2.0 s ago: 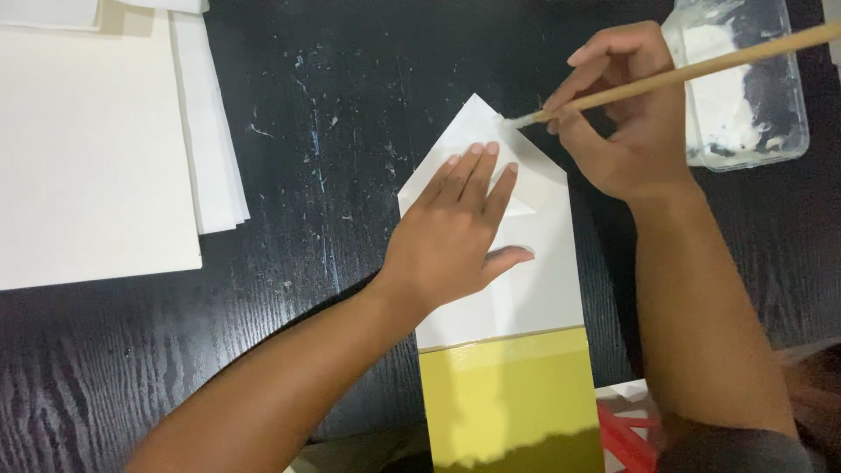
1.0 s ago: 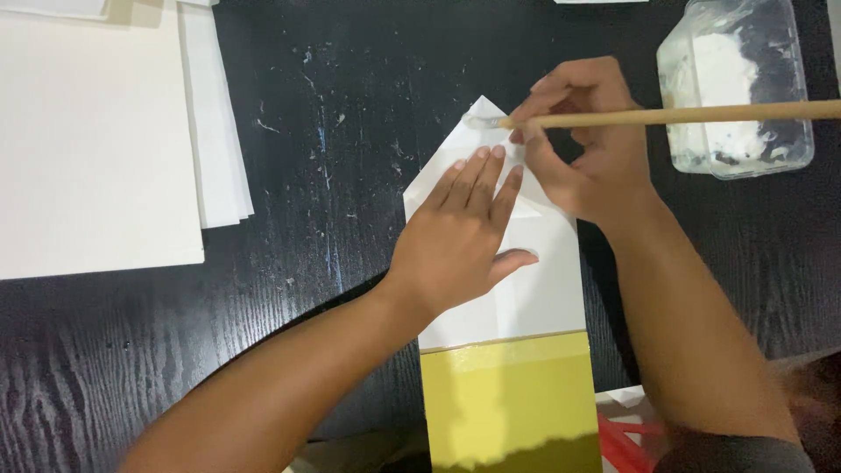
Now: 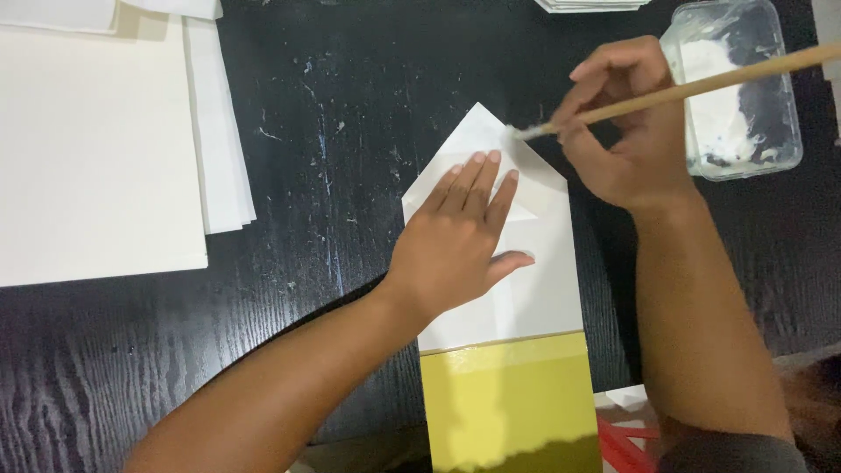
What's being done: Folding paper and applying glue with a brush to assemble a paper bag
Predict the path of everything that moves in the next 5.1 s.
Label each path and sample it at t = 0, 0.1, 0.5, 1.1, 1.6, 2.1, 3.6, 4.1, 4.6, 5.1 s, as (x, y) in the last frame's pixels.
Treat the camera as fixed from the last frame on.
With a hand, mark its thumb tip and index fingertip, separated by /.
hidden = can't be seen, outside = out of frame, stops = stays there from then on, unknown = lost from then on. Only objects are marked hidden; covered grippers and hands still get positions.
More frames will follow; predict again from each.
wooden glue brush: (683, 91) (701, 83) outside outside outside (744, 58) (763, 119) stops
white paper bag with yellow insert: (502, 306) (502, 306) (502, 307) (506, 315) (509, 317) (509, 318) (497, 313) (500, 334) stops
left hand: (532, 262)/(512, 173) (535, 260)/(512, 172) (532, 258)/(517, 174) (530, 261)/(524, 181) (529, 260)/(526, 181) (532, 262)/(522, 174) (483, 202)/(442, 105) (466, 190)/(446, 111) (475, 204)/(471, 125) (467, 197)/(474, 131)
right hand: (566, 113)/(587, 76) (583, 114)/(604, 74) (762, 10)/(728, 21) outside outside (714, 82)/(743, 30) (488, 181)/(513, 164) (469, 216)/(495, 184) (474, 207)/(495, 178) (516, 183)/(504, 150)

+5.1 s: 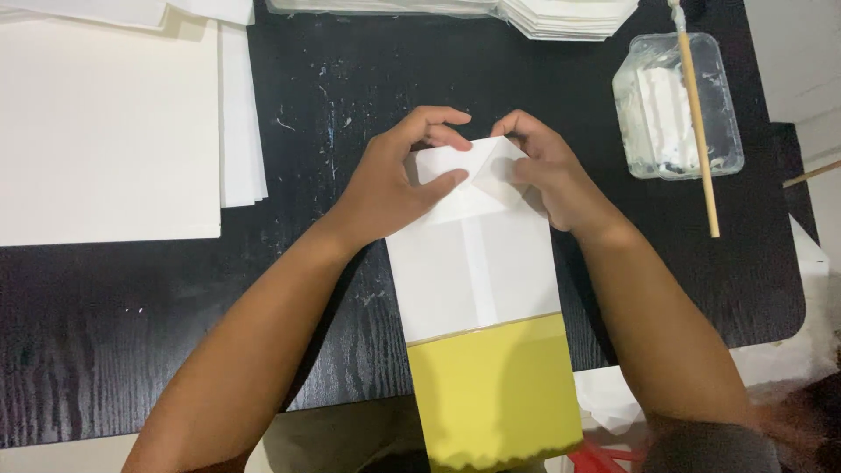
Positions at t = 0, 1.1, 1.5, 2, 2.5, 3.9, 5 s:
left hand: (458, 175)/(466, 118) (461, 201)/(466, 130) (452, 175)/(465, 128) (462, 186)/(464, 124) (442, 147)/(461, 126) (460, 192)/(463, 125) (461, 195)/(466, 123)
right hand: (502, 173)/(492, 146) (475, 171)/(490, 148) (478, 169)/(493, 147) (481, 158)/(496, 142) (484, 156)/(494, 141) (489, 180)/(485, 137) (482, 177)/(483, 127)

